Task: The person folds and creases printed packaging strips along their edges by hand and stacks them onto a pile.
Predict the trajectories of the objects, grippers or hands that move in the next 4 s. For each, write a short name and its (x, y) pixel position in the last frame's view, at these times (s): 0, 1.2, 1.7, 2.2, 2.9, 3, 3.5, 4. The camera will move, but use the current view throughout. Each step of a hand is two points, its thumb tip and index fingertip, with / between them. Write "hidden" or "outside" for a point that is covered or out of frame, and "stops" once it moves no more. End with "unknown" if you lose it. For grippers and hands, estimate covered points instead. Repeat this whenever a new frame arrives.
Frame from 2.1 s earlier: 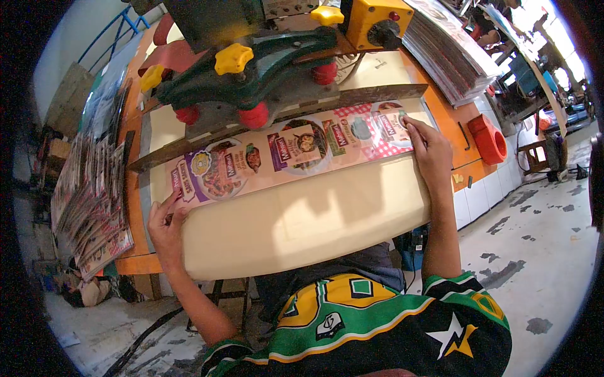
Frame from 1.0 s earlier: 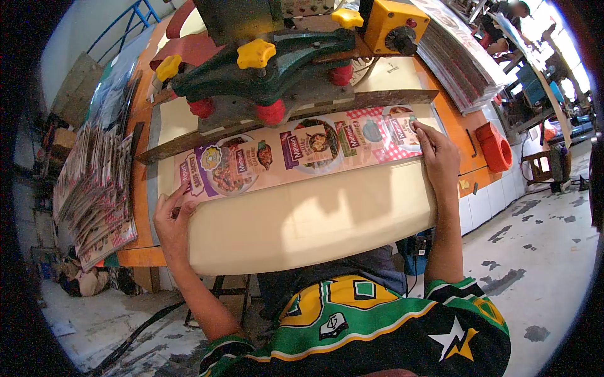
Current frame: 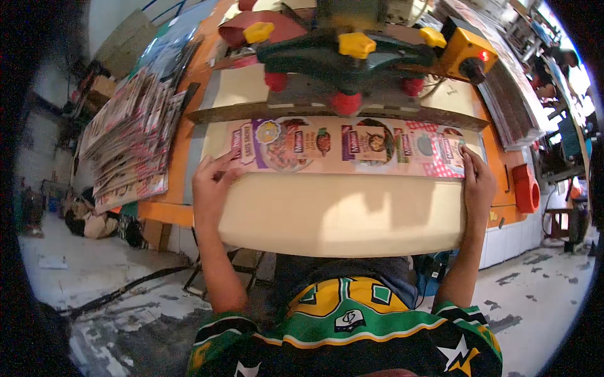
pink printed packaging strip: (351, 145) (353, 146) (365, 145) stops
left hand: (240, 171)/(232, 151) (245, 170)/(235, 150) (245, 168)/(236, 148) (244, 167)/(236, 149) (230, 141)/(233, 127) stops
right hand: (467, 156)/(466, 148) (470, 157)/(469, 151) (469, 158)/(468, 151) (469, 157)/(468, 150) (462, 142)/(463, 137) stops

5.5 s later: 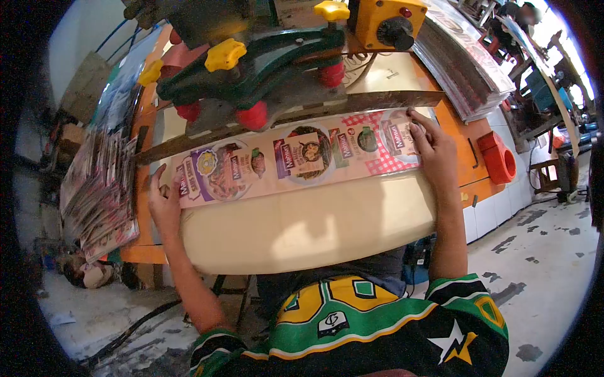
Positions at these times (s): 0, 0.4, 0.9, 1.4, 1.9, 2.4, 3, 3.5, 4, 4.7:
pink printed packaging strip: (296, 156) (294, 157) (294, 158) (296, 163) (294, 164) (301, 164) (300, 164) (296, 163) (287, 162) (278, 164)
left hand: (176, 176)/(165, 166) (176, 176)/(163, 169) (174, 175)/(161, 165) (163, 182)/(141, 170) (155, 187)/(134, 177) (154, 187)/(131, 176) (154, 185)/(132, 175) (151, 187)/(133, 177) (146, 196)/(130, 181) (148, 195)/(134, 181)
right hand: (414, 128)/(414, 114) (418, 127)/(418, 108) (424, 120)/(431, 96) (448, 139)/(433, 127) (454, 140)/(440, 127) (447, 143)/(435, 129) (451, 147)/(434, 134) (445, 140)/(431, 130) (435, 131)/(424, 127) (433, 128)/(429, 132)

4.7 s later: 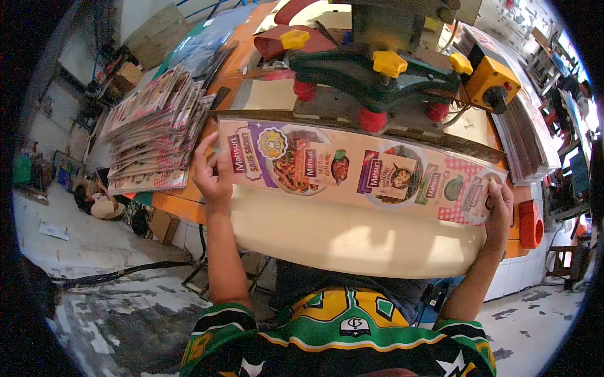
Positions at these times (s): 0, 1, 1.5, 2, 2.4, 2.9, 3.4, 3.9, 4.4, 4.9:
pink printed packaging strip: (372, 171) (378, 172) (383, 170) (384, 176) (383, 175) (389, 176) stops
left hand: (223, 153)/(210, 134) (225, 146)/(211, 130) (218, 146)/(218, 142) (219, 144)/(224, 145) (218, 144)/(219, 140) (225, 145)/(223, 133) (220, 146)/(207, 129) (220, 147)/(213, 131) stops
right hand: (493, 182)/(488, 185) (493, 191)/(486, 182) (493, 195)/(487, 184) (488, 194)/(481, 185) (488, 189)/(494, 166) (487, 188)/(492, 171) (484, 188)/(487, 179) (487, 187)/(491, 177) stops

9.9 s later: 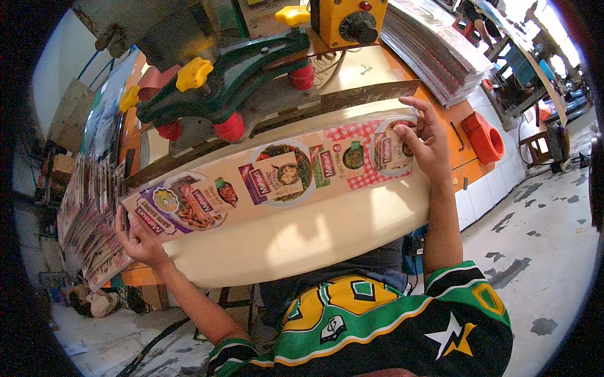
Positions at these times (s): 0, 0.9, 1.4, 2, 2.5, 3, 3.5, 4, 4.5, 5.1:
pink printed packaging strip: (270, 176) (274, 174) (275, 185) (249, 219) (245, 222) (244, 221) (240, 220) (239, 223) (241, 223) (244, 222)
left hand: (131, 220)/(119, 208) (143, 216)/(138, 211) (136, 218)/(142, 220) (148, 225)/(132, 218) (336, 183)/(334, 158) (368, 166)/(356, 156) (358, 166)/(351, 159) (359, 169)/(356, 164) (357, 168)/(353, 161) (358, 158)/(350, 161)
right hand: (398, 127)/(404, 101) (420, 123)/(426, 90) (402, 127)/(400, 107) (348, 175)/(355, 171) (346, 182)/(358, 180) (347, 180)/(349, 169) (340, 185)/(347, 187) (343, 190)/(349, 190) (345, 189)/(354, 187) (346, 186)/(345, 177)

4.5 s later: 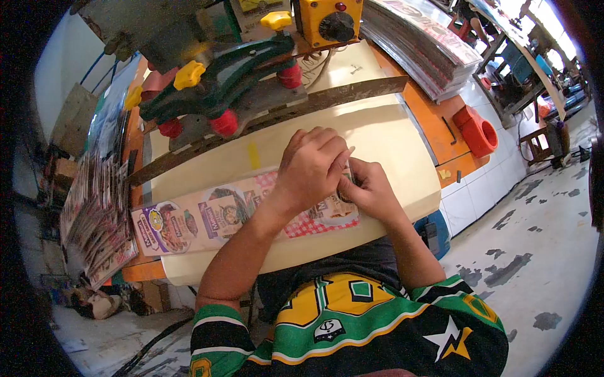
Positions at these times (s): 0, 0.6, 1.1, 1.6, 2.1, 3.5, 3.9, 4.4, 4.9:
pink printed packaging strip: (236, 211) (238, 209) (237, 211) (234, 211) (240, 209) (247, 230) (253, 232) (389, 203) (404, 237)
left hand: (345, 157)/(341, 150) (345, 147)/(338, 150) (338, 140)/(332, 145) (342, 161)/(334, 160) (341, 148)/(337, 153) (328, 166)/(335, 179) (161, 208)/(167, 208) (73, 275)/(74, 273) (88, 297)/(89, 293)
right hand: (335, 179)/(345, 178) (336, 176)/(335, 168) (334, 176)/(334, 172) (331, 182)/(338, 181) (338, 176)/(332, 172) (338, 206)/(344, 208) (336, 230)/(331, 224) (530, 153)/(522, 151) (529, 141)/(521, 135)

